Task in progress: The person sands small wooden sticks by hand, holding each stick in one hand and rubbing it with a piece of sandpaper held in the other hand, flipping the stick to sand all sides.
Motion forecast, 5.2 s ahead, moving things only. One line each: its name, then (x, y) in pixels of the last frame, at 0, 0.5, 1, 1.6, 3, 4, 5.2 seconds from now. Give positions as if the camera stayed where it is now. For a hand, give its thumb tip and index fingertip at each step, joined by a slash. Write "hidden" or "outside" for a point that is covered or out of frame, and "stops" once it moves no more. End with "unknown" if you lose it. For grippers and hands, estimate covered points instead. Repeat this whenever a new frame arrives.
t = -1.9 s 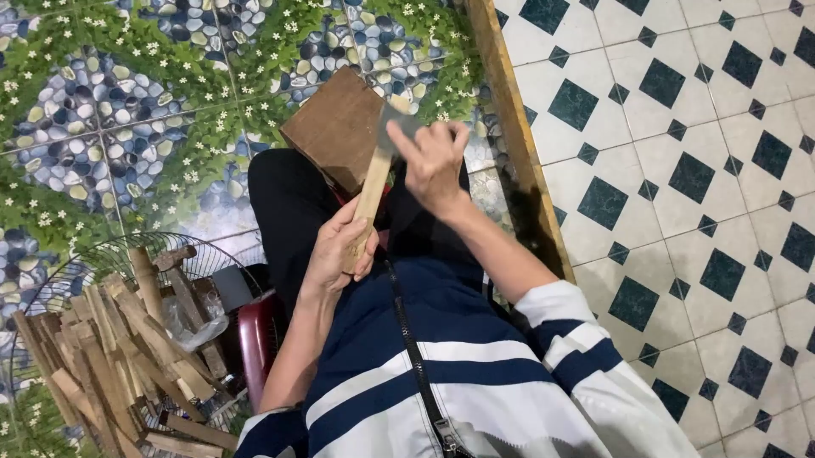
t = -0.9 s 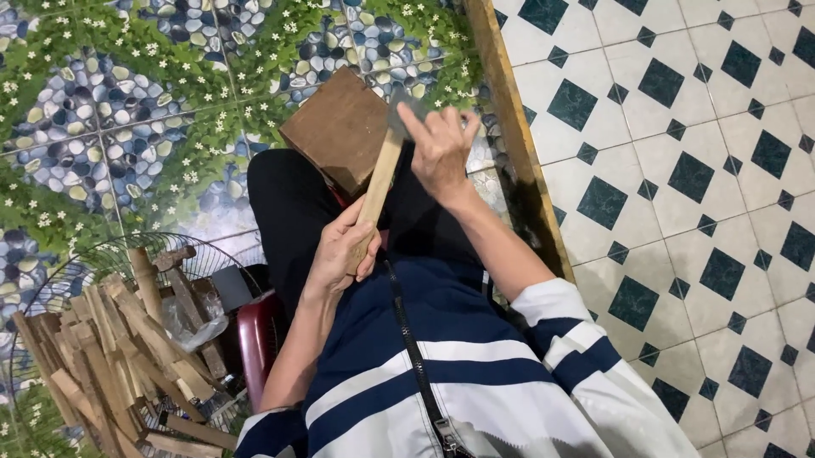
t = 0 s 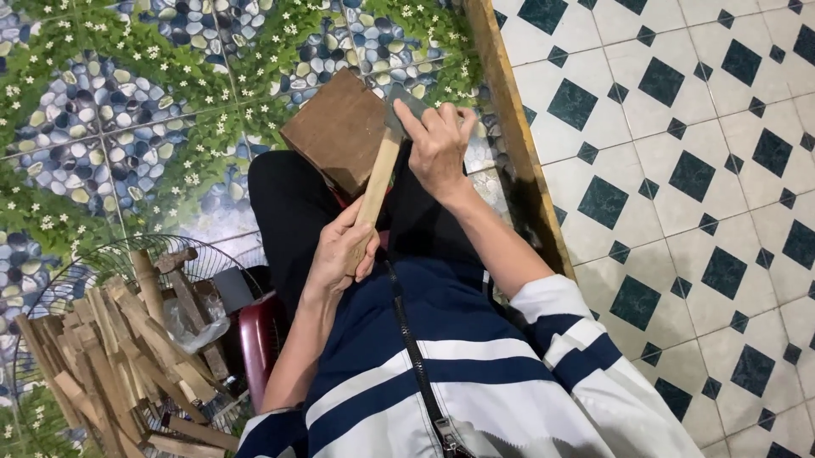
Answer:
flat wooden stick: (377, 187) (375, 187) (374, 188) (370, 187) (367, 187) (368, 185) (360, 187)
gray sandpaper piece: (406, 111) (403, 118) (401, 128) (390, 149) (395, 134) (393, 130) (377, 152)
left hand: (369, 223)/(370, 188) (367, 224)/(369, 189) (366, 224)/(369, 190) (362, 223)/(364, 189) (355, 212)/(366, 192) (356, 215)/(368, 191) (356, 220)/(368, 189)
right hand: (426, 122)/(394, 100) (421, 131)/(391, 110) (420, 143)/(392, 121) (413, 154)/(377, 137) (416, 141)/(383, 118) (419, 141)/(379, 114) (401, 157)/(359, 140)

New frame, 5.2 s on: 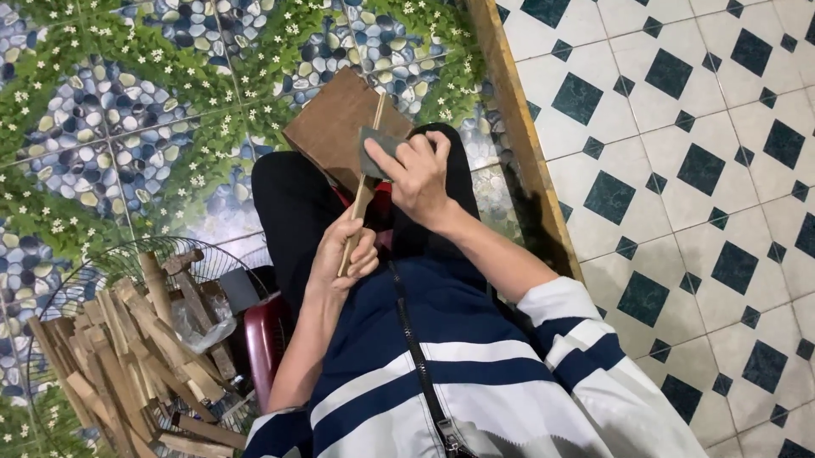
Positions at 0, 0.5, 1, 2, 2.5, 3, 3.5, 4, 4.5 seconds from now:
gray sandpaper piece: (379, 153) (384, 147) (397, 128) (403, 118) (401, 120) (396, 135) (421, 101) (396, 124) (387, 160)
left hand: (359, 221)/(371, 189) (366, 226)/(366, 188) (373, 232)/(367, 190) (383, 237)/(366, 187) (382, 238)/(365, 190) (380, 238)/(362, 192) (370, 244)/(368, 196) stops
right hand: (404, 157)/(362, 141) (406, 146)/(366, 135) (420, 127)/(381, 113) (423, 121)/(389, 104) (423, 126)/(386, 109) (418, 136)/(380, 118) (445, 102)/(424, 87) (416, 125)/(384, 111) (412, 162)/(374, 146)

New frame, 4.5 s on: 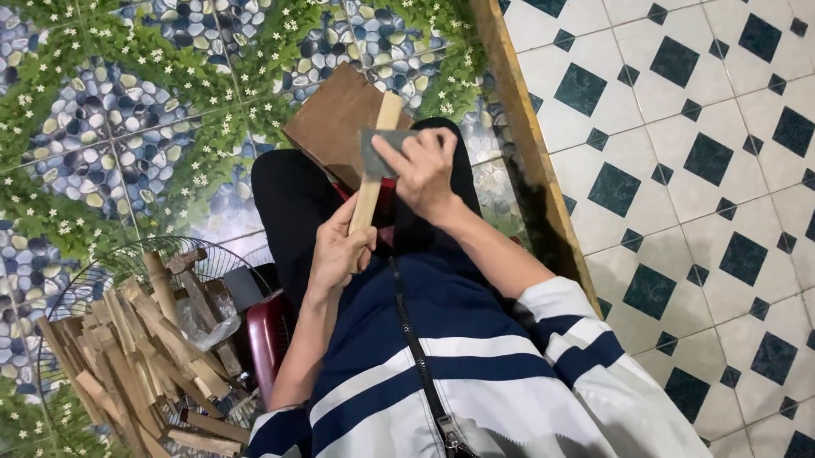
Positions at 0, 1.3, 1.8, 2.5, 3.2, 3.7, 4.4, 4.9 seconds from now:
flat wooden stick: (371, 182) (367, 151) (359, 167) (368, 188) stops
gray sandpaper piece: (385, 151) (393, 214) (365, 191) (392, 150) (397, 141) (403, 130) (395, 143) (398, 124)
left hand: (372, 231)/(363, 189) (371, 222)/(345, 185) (358, 222)/(353, 190) (361, 225)/(363, 201) stops
right hand: (410, 153)/(370, 138) (358, 210)/(399, 210) (371, 200)/(345, 192) (403, 154)/(369, 143) (410, 141)/(383, 131) (416, 134)/(390, 118) (410, 140)/(381, 130) (415, 122)/(386, 110)

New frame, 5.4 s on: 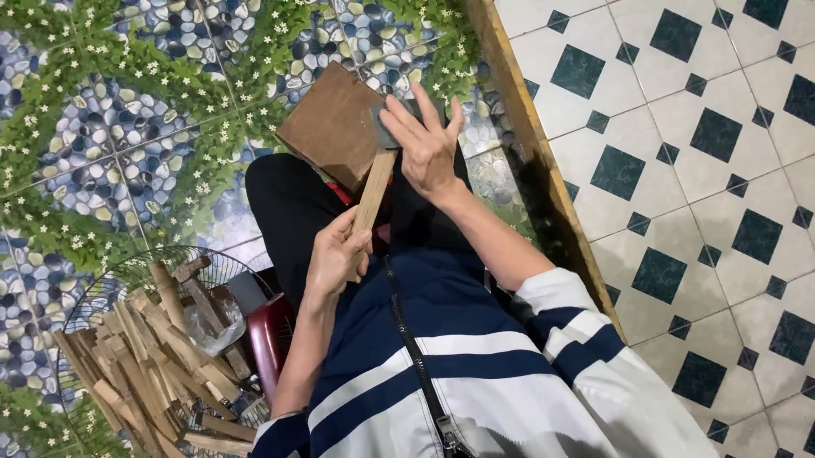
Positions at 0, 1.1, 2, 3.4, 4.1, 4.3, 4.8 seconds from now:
flat wooden stick: (373, 191) (365, 176) (352, 170) (361, 184) stops
gray sandpaper piece: (395, 125) (376, 163) (372, 157) (372, 167) (385, 118) (380, 139) (389, 116)
left hand: (366, 231)/(364, 205) (362, 208)/(361, 183) (348, 207)/(351, 178) (358, 218)/(356, 186) (363, 224)/(357, 187) (360, 222)/(350, 183) (364, 224)/(358, 185)
right hand: (410, 124)/(380, 112) (397, 163)/(356, 158) (387, 164)/(345, 157) (381, 180)/(343, 174) (382, 130)/(361, 114) (386, 152)/(355, 141) (402, 124)/(371, 110)

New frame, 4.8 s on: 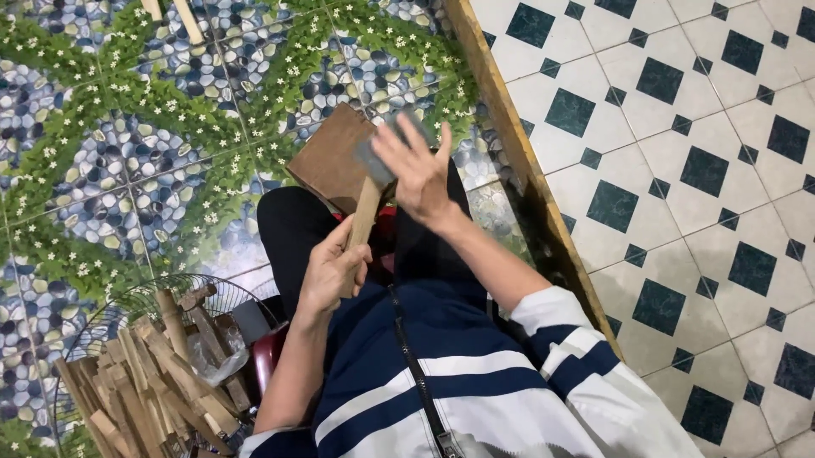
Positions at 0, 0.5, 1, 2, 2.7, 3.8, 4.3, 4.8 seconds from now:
gray sandpaper piece: (388, 148) (387, 163) (375, 177) (383, 148) (386, 143) (371, 123) (401, 149) (406, 178)
left hand: (364, 247)/(359, 210) (355, 243)/(355, 214) (346, 241)/(348, 218) (349, 242)/(350, 214) (356, 246)/(350, 215) stops
right hand: (401, 155)/(372, 142) (398, 177)/(365, 160) (385, 200)/(352, 181) (398, 162)/(362, 152) (389, 161)/(369, 141) (395, 139)/(382, 128) (415, 133)/(425, 152) (398, 150)/(396, 155)

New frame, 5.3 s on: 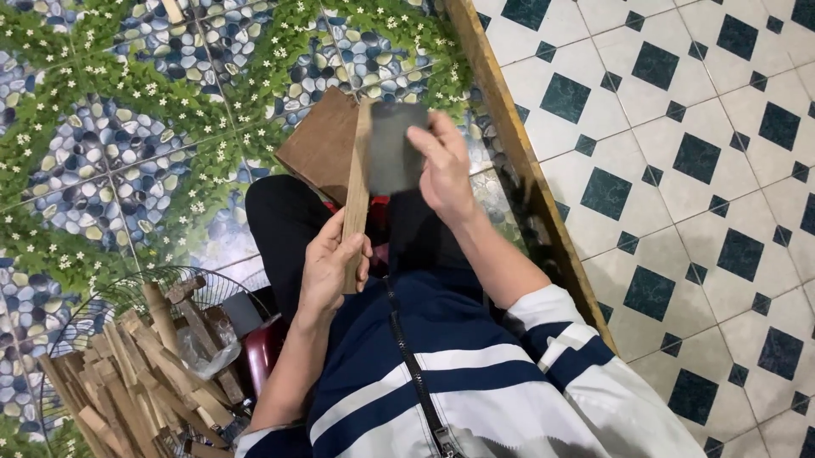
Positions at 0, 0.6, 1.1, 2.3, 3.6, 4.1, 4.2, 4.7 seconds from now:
gray sandpaper piece: (396, 148) (378, 133) (383, 132) (373, 156) (388, 120) (388, 115) (381, 125) (382, 130)
right hand: (409, 127)/(411, 118) (385, 158)/(358, 142) (382, 153)/(360, 137) (389, 165)/(362, 159) (405, 137)/(381, 118) (403, 130)/(381, 113) (400, 142)/(375, 124) (401, 145)/(371, 128)

